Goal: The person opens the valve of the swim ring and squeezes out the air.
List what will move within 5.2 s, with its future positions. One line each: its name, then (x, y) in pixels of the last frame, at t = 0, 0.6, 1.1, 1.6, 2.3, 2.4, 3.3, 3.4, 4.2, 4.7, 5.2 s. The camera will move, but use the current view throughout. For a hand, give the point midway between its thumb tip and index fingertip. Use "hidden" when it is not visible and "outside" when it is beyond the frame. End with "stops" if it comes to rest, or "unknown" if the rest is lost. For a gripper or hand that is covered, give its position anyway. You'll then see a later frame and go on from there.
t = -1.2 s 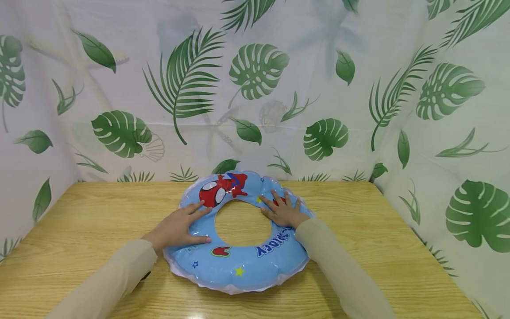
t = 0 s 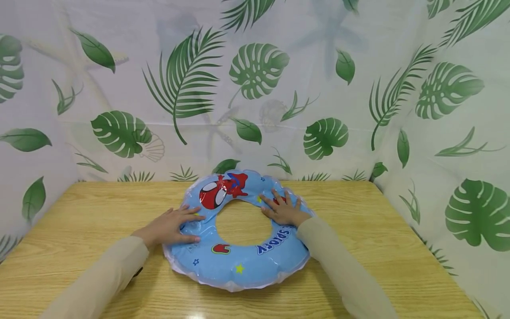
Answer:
right hand: (269, 198) (275, 192) (278, 205) (276, 217) (274, 220) (274, 220) (275, 221) (275, 221) (274, 219) (252, 247) unknown

